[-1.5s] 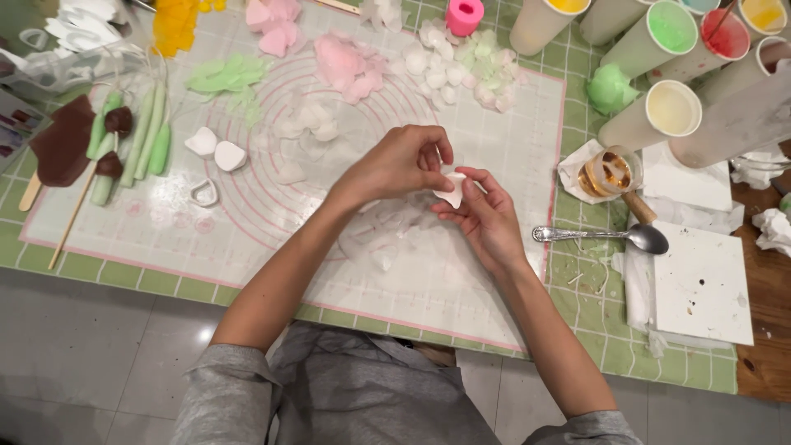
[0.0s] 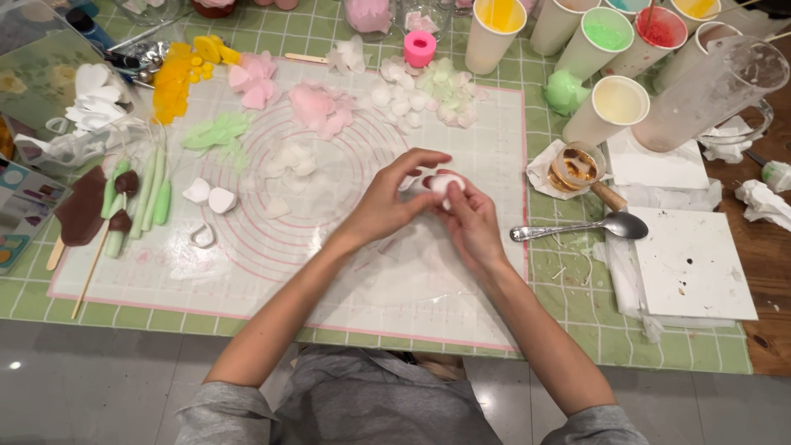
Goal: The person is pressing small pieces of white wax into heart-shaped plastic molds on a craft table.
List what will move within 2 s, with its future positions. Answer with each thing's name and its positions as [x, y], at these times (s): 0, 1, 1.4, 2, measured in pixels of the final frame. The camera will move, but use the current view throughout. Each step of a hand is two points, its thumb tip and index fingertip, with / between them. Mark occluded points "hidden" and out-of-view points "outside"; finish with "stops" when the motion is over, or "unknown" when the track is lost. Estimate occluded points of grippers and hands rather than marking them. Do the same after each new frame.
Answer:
white heart-shaped press mold: [445, 187] [458, 184] [455, 189] [471, 188]
left hand: [438, 198]/[447, 160] [439, 177]/[455, 175] [448, 189]/[456, 177] [458, 200]/[464, 166]
right hand: [450, 185]/[432, 177] [448, 191]/[448, 176] [463, 191]/[454, 179] [479, 188]/[461, 175]

